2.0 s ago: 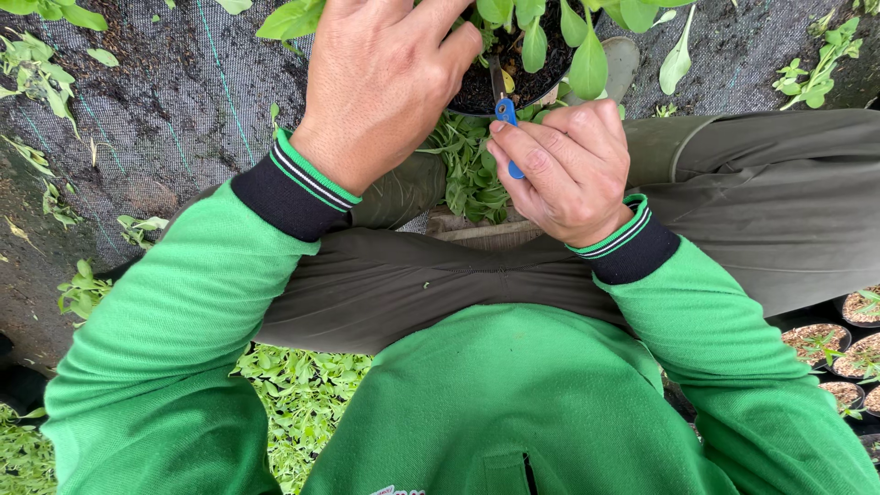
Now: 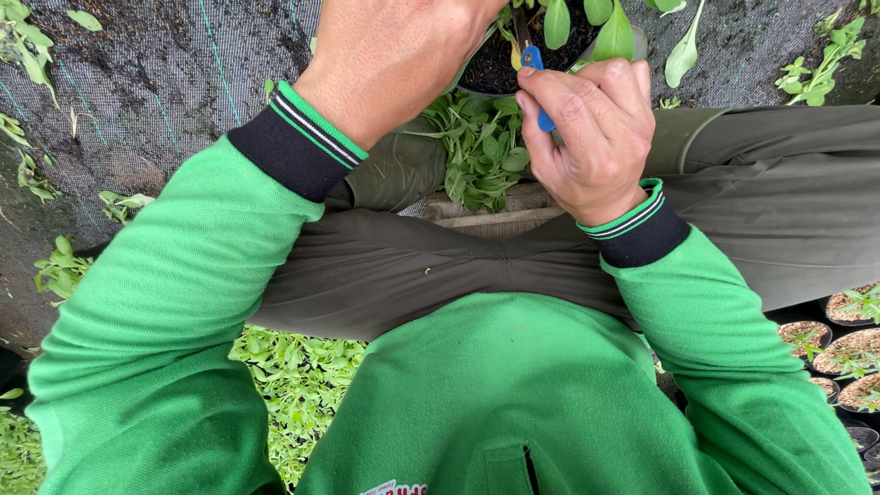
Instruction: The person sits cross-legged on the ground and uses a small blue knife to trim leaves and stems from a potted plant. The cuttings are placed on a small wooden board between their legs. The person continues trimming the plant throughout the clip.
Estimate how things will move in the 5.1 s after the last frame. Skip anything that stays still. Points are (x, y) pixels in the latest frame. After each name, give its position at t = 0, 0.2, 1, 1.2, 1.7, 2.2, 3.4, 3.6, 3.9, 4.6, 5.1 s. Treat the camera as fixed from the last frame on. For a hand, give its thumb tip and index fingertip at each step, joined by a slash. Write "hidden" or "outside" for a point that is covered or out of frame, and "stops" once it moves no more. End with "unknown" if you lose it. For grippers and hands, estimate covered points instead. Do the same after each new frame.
small blue-handled knife: (532, 66) (535, 70) (535, 68) (539, 72) (535, 63) (559, 52) (572, 80) (574, 118) (543, 88) (539, 56) (543, 60)
left hand: (463, 4)/(472, 5) (466, 8)/(474, 8) (471, 27)/(478, 1) (491, 68)/(470, 35) (447, 2)/(447, 5) (461, 7)/(455, 13) (447, 160)/(411, 137) (363, 105)/(373, 40) (430, 86)/(419, 20) (406, 124)/(393, 102) (400, 81)/(390, 29)
right hand: (531, 90)/(525, 75) (533, 94)/(528, 79) (533, 93)/(527, 80) (540, 100)/(534, 86) (544, 86)/(535, 65) (567, 61)/(560, 47) (587, 89)/(586, 82) (550, 110)/(563, 105) (545, 97)/(560, 84) (552, 68)/(550, 45) (568, 71)/(554, 50)

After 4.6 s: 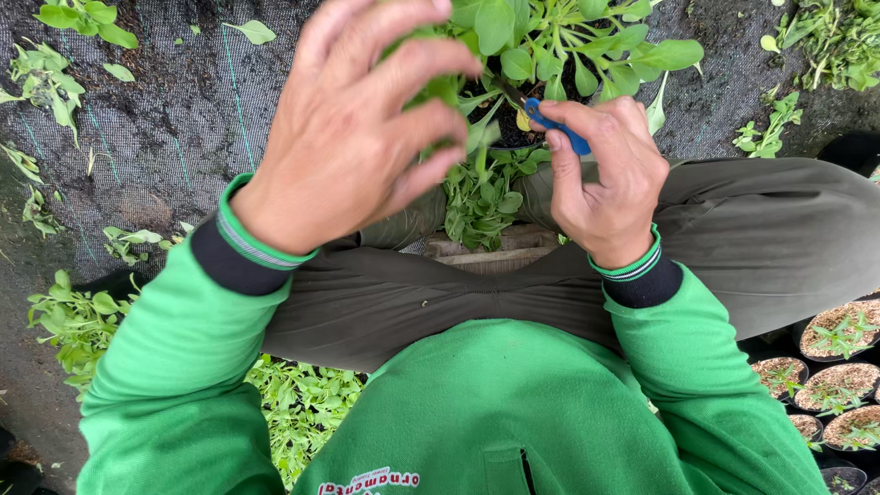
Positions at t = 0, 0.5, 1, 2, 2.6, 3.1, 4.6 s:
small blue-handled knife: (543, 117) (547, 120) (523, 93) (521, 89) (531, 92) (542, 96) (544, 62)
narrow pale green leaf: hidden hidden (462, 140) (462, 140) (462, 140) (462, 140) (450, 220)
left hand: (440, 166)/(433, 149) (435, 133)/(430, 95) (429, 113)/(425, 81) (466, 35)/(461, 31) (461, 42)/(448, 18) (445, 84)/(433, 65) (439, 289)/(412, 260)
right hand: (553, 126)/(552, 110) (566, 129)/(557, 114) (559, 118)/(528, 101) (540, 94)/(523, 89) (545, 96)/(530, 88) (556, 102)/(542, 94) (553, 70)/(541, 60)

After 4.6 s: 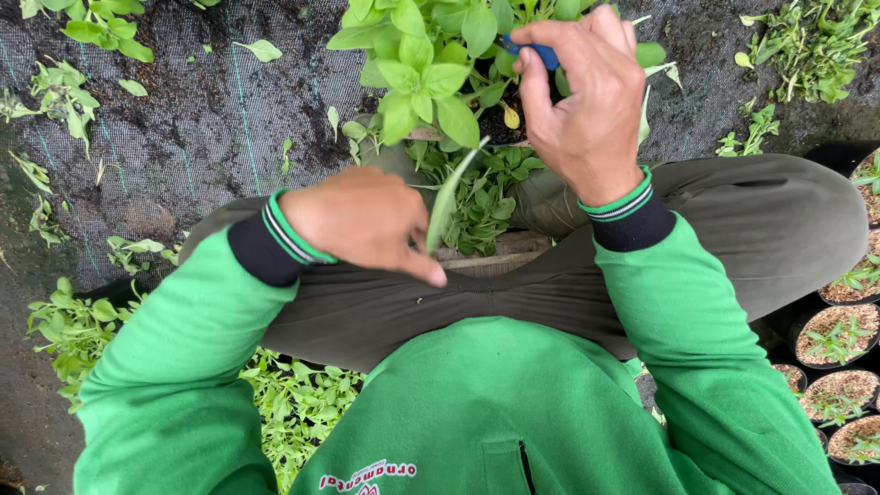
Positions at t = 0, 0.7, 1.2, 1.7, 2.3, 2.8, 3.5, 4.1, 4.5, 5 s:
small blue-handled knife: (527, 51) (454, 112) (485, 122) (459, 81) (455, 71) (552, 58) (601, 116) outside outside (611, 46)
leafy plant in a black pot: (498, 63) (498, 63) (498, 63) (498, 63) (498, 63) (498, 63) (493, 43) (514, 39) stops
small leafy sprig: hidden (410, 99) (431, 231) hidden hidden hidden hidden hidden hidden hidden
left hand: (434, 270)/(408, 245) (373, 143)/(359, 132) (406, 232)/(404, 202) (398, 40)/(410, 19) (402, 60)/(400, 50) (428, 186)/(425, 170) (384, 61)/(409, 29) (333, 53)/(363, 28) (423, 98)/(421, 64) (414, 83)/(403, 60)
right hand: (535, 58)/(524, 48) (478, 131)/(462, 114) (501, 129)/(490, 117) (463, 101)/(457, 79) (467, 96)/(453, 75) (569, 77)/(565, 60) (593, 131)/(615, 85) outside outside (630, 54)/(635, 40)

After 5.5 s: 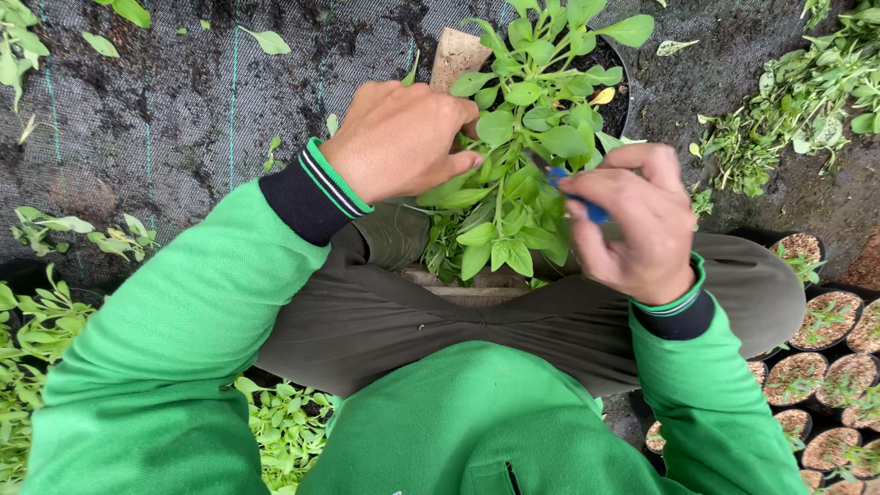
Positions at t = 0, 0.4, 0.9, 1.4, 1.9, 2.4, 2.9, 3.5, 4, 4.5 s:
small blue-handled knife: (562, 183) (531, 160) (535, 156) (514, 169) (563, 171) (663, 182) (656, 188) (598, 168) (583, 160) (566, 149)
left hand: (476, 161)/(459, 135) (463, 171)/(434, 151) (440, 179)/(409, 165) (448, 152)/(433, 142) (400, 147)/(359, 138) (562, 189)/(568, 170) (531, 133)/(553, 115) (533, 146)/(543, 117) (531, 117)/(516, 110) (528, 120)/(513, 112)
right hand: (576, 198)/(573, 184) (535, 173)/(528, 159) (540, 164)/(535, 157) (516, 195)/(516, 171) (577, 186)/(577, 172) (673, 195)/(681, 188) (661, 195)/(671, 192) (596, 183)/(607, 171) (578, 183)/(589, 166) (561, 173)/(569, 155)

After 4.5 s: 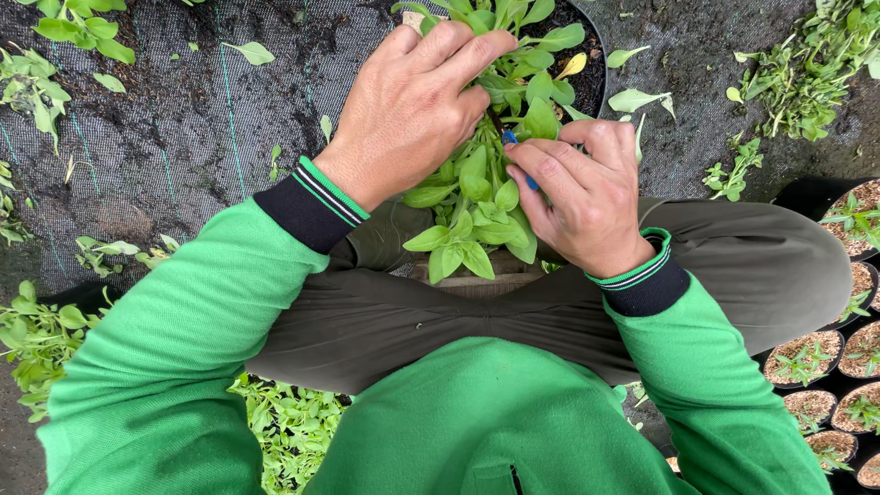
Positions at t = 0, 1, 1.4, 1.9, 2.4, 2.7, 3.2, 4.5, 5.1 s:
small blue-handled knife: (512, 143) (593, 182) (576, 164) (561, 168) (514, 137) (512, 139) (560, 164) (498, 177) (529, 175)
long yellowish-green leaf: hidden hidden hidden hidden hidden hidden (483, 426) (457, 411) (457, 411)
left hand: (468, 115)/(452, 108) (509, 239)/(476, 223) (489, 223)/(501, 196) (472, 214)/(475, 194) (455, 209)/(464, 196) (454, 208)/(460, 198) (459, 442)/(499, 380) (470, 140)/(457, 136) (490, 195)/(473, 176)
right hand: (513, 168)/(512, 151) (605, 191)/(606, 182) (592, 171)/(594, 158) (580, 183)/(577, 168) (541, 149)/(532, 144) (543, 151)/(525, 142) (571, 172)/(572, 161) (500, 208)/(496, 191) (540, 195)/(539, 182)

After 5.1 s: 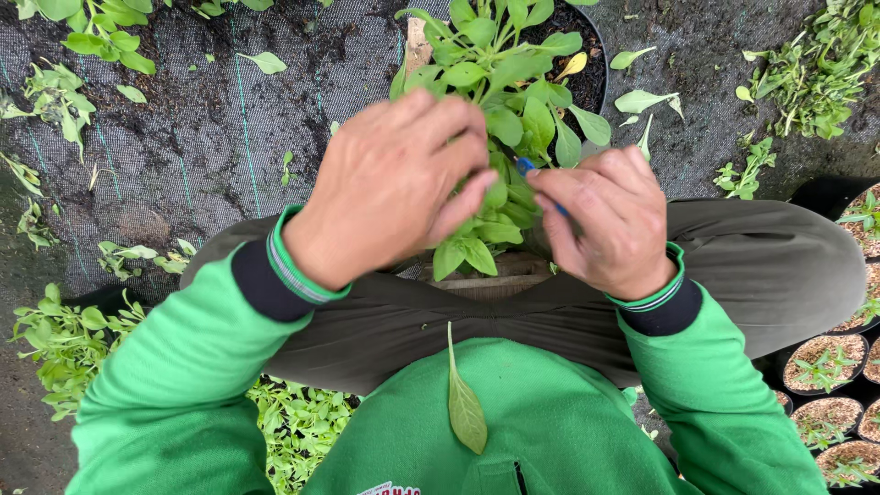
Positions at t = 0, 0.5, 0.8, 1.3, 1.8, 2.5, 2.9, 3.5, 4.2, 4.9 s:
small blue-handled knife: (528, 169) (498, 171) (496, 162) (501, 164) (510, 195) (497, 196) (592, 192) (617, 189) (559, 204) (526, 177)
leafy shoot tip: (465, 242) (472, 244) (469, 250) (461, 239) (478, 224) (465, 273) hidden hidden hidden hidden
left hand: (488, 188)/(472, 170) (469, 287)/(469, 246) (463, 288)/(460, 251) (457, 274)/(447, 238) (458, 253)/(456, 240) (446, 303)/(456, 281) (414, 229)/(385, 197) (407, 143)/(383, 122) (501, 193)/(517, 146) (490, 192)/(512, 144)
right hand: (539, 189)/(537, 175) (528, 198)/(506, 177) (523, 185)/(499, 167) (533, 180)/(516, 167) (544, 210)/(532, 202) (528, 208)/(513, 199) (623, 202)/(611, 191) (627, 205)/(633, 200) (562, 220)/(565, 210) (530, 196)/(528, 184)

